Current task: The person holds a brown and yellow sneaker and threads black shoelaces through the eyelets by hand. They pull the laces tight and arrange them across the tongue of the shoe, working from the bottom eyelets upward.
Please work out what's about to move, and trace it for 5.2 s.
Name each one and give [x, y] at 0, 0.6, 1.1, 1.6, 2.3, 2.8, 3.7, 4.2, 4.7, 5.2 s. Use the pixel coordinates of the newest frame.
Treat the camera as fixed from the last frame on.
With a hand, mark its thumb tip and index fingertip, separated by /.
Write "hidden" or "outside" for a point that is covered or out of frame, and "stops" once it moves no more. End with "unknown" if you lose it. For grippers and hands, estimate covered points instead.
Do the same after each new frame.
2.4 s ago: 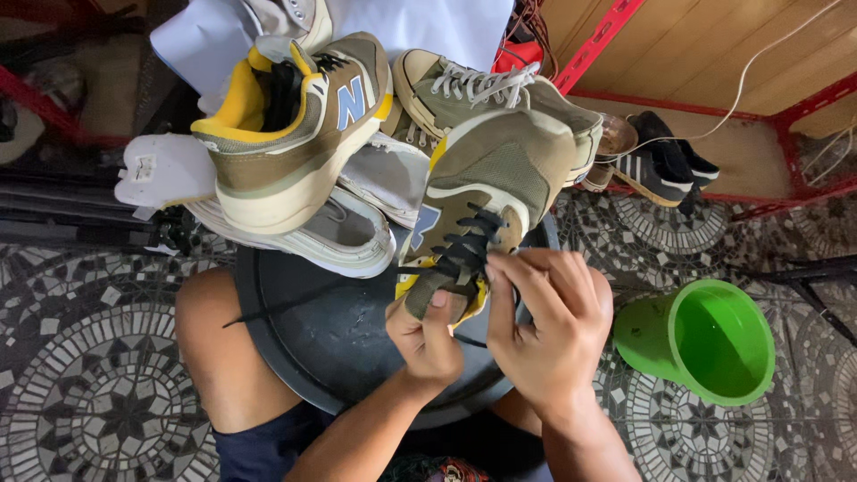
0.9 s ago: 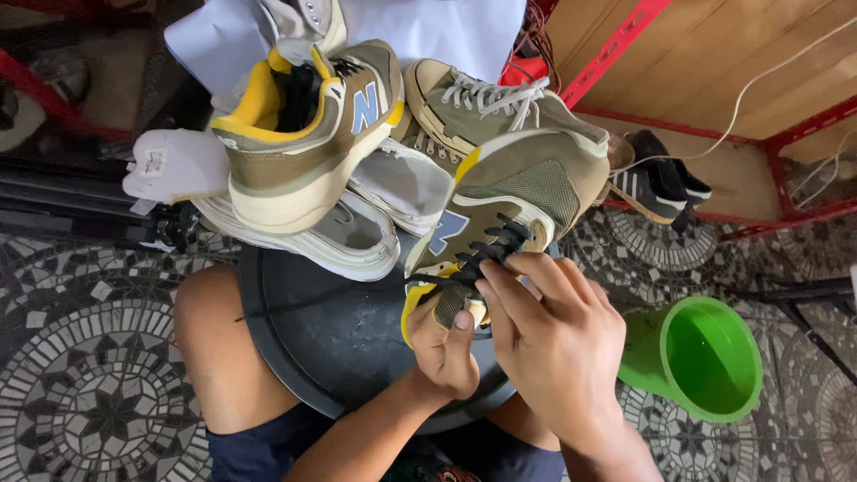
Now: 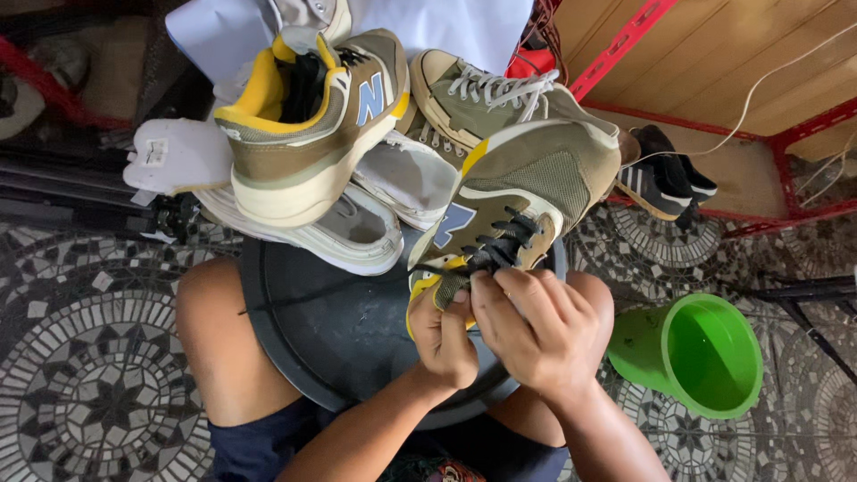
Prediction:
brown and yellow sneaker: [512, 214] [498, 197] [499, 206] [490, 201] [494, 202] [487, 193] [489, 194] [496, 193] [503, 195] [483, 200]
black shoelace: [495, 250] [479, 239] [489, 248] [475, 243] [478, 243] [470, 231] [483, 228] [498, 219] [498, 228] [493, 237]
left hand: [459, 295]/[465, 318] [456, 263]/[453, 304] [458, 276]/[446, 318] [448, 272]/[443, 312] [438, 283]/[464, 281] [424, 264]/[446, 241] [462, 270]/[467, 235] [464, 337]/[460, 259] [458, 270]/[444, 276] [436, 292]/[451, 273]
right hand: [480, 285]/[481, 282] [487, 306]/[481, 297] [507, 292]/[503, 290] [493, 305]/[490, 300] [539, 283]/[543, 273] [505, 265]/[547, 210] [512, 230]/[548, 179] [450, 271]/[456, 250] [431, 337]/[415, 314] [413, 408]/[409, 387]

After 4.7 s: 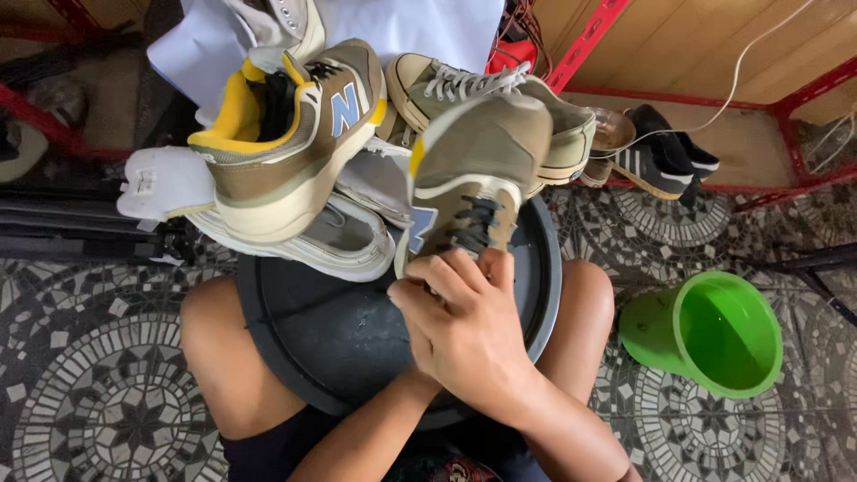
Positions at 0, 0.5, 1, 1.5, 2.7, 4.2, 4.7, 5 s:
brown and yellow sneaker: [474, 194] [467, 199] [465, 205] [461, 197] [438, 194] [445, 191] [440, 193] [434, 192]
black shoelace: [470, 228] [463, 238] [466, 243] [456, 233] [431, 234] [439, 233] [435, 233] [430, 236]
left hand: [435, 273]/[425, 279] [429, 294]/[440, 274] [465, 308]/[451, 255] [456, 284]/[455, 261] [449, 284]/[423, 240] [494, 308]/[448, 246] [451, 283]/[434, 255] [444, 280]/[432, 257]
right hand: [412, 341]/[393, 320] [393, 413]/[388, 392] [493, 277]/[491, 267] [494, 265]/[488, 272] [493, 311]/[486, 301] [493, 336]/[474, 336] [462, 322]/[457, 320] [506, 346]/[490, 353]

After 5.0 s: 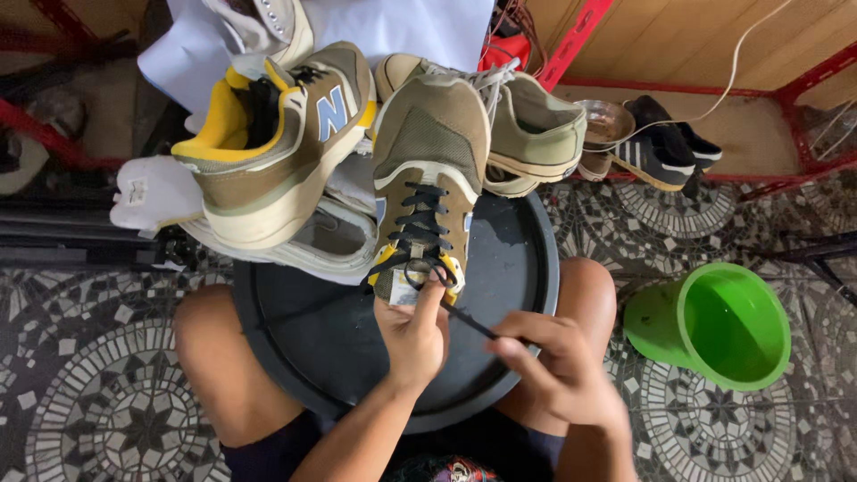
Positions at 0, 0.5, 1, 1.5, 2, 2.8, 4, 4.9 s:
left hand: [438, 278]/[425, 255] [437, 277]/[413, 241] [453, 323]/[426, 254] [443, 280]/[433, 252] [428, 300]/[400, 251] [433, 274]/[428, 243] [463, 274]/[442, 245] [458, 271]/[435, 241]
right hand: [499, 343]/[484, 351] [597, 386]/[583, 402] [454, 309]/[442, 330] [462, 337]/[473, 352] [493, 359]/[481, 361] [509, 243]/[517, 225] [469, 281]/[477, 251] [502, 270]/[485, 267]

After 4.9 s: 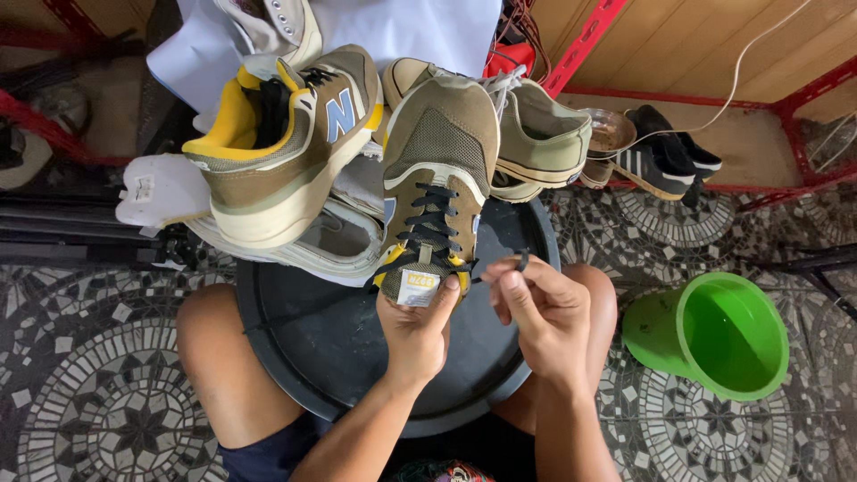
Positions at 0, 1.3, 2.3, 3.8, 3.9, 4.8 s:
left hand: [460, 275]/[439, 245] [460, 276]/[447, 249] [439, 292]/[438, 258] [436, 289]/[415, 250] [434, 290]/[414, 258] [436, 285]/[422, 249]
right hand: [505, 274]/[488, 271] [476, 274]/[472, 298] [478, 280]/[457, 261] [424, 386]/[429, 334] [432, 398]/[418, 382] [406, 444]/[385, 434]

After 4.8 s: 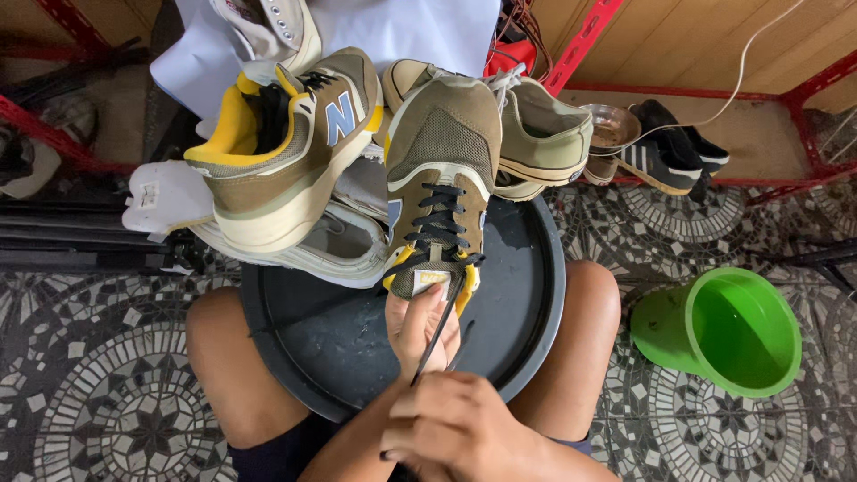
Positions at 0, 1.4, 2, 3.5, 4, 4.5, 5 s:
left hand: [438, 287]/[423, 252] [446, 288]/[435, 273] [449, 288]/[436, 273] [437, 290]/[429, 274] [440, 290]/[439, 265] [449, 286]/[437, 261] [419, 291]/[423, 249]
right hand: [407, 447]/[387, 438] [508, 258]/[503, 270] [492, 268]/[504, 305] [451, 359]/[441, 361] [475, 269]/[476, 266] [506, 252]/[486, 270] [458, 295]/[465, 289]

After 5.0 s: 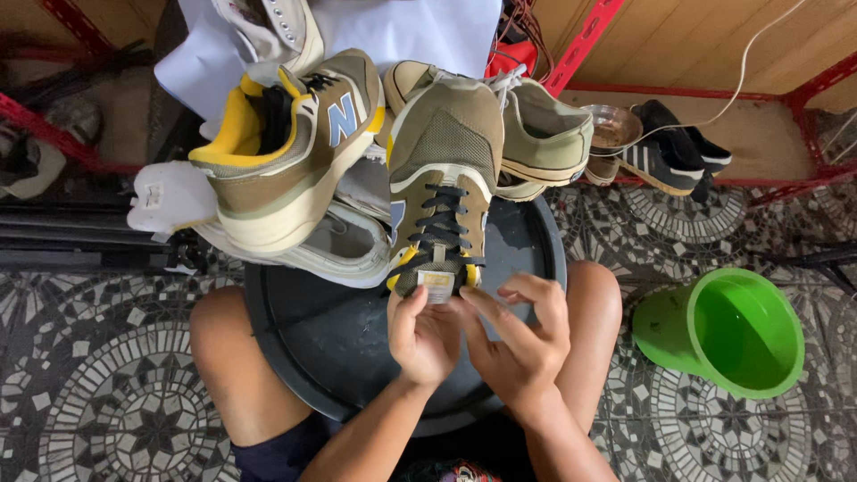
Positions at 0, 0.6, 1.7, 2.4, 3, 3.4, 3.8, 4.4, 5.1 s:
brown and yellow sneaker: [443, 190] [447, 191] [479, 192] [495, 205] stops
black shoelace: [441, 232] [442, 230] [475, 235] [509, 235] [511, 241] [510, 234] [517, 232] [509, 245] [511, 240]
left hand: [421, 291]/[425, 249] [417, 284]/[431, 258] [438, 290]/[475, 292] [440, 291]/[455, 256] [412, 276]/[460, 246] [424, 276]/[458, 260] [426, 282]/[461, 273] [412, 275]/[452, 238] [408, 278]/[463, 243]
right hand: [460, 295]/[466, 289] [448, 324]/[437, 325] [466, 319]/[471, 310] [471, 287]/[476, 262] [512, 283]/[505, 280] [448, 318]/[464, 271] [447, 306]/[429, 276] [567, 289]/[562, 269] [508, 287]/[507, 288]

